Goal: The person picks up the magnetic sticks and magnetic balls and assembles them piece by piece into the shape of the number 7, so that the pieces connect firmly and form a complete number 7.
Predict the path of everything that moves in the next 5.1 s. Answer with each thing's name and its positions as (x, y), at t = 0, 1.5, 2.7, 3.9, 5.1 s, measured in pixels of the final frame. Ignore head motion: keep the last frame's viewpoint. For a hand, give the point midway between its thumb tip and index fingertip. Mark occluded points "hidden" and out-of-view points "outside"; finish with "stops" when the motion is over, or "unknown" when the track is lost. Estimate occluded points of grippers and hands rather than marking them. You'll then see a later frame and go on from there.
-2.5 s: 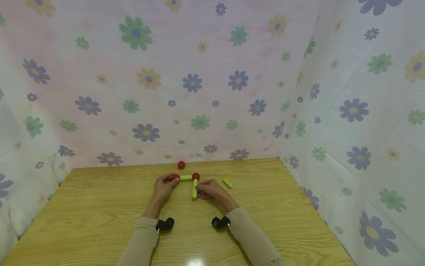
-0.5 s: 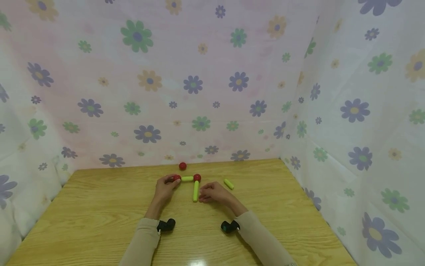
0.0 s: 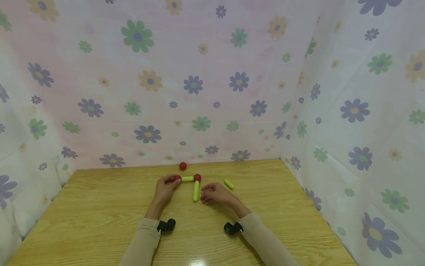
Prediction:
right hand: (205, 192) (224, 178) (235, 184) (235, 188) (233, 188)

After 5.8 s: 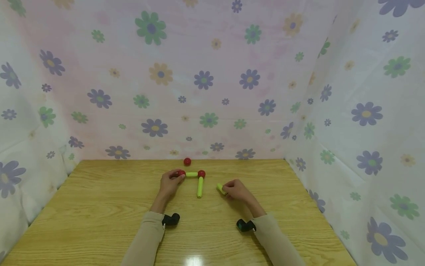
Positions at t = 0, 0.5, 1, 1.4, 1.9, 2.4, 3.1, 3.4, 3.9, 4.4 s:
short yellow-green magnetic stick: (222, 190) (212, 195) (209, 197) (208, 199) (204, 201) (199, 203) stops
right hand: (227, 190) (215, 196) (212, 198) (212, 201) (207, 201) (203, 204) stops

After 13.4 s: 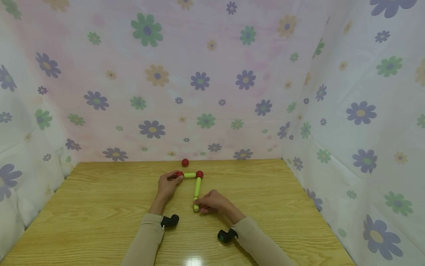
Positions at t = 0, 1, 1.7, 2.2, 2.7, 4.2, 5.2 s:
red magnetic ball: (185, 163) (185, 163) (185, 163) (185, 163) (185, 163) (185, 162) (173, 164)
left hand: (184, 174) (184, 176) (183, 175) (184, 174) (182, 170) (189, 161) (177, 164)

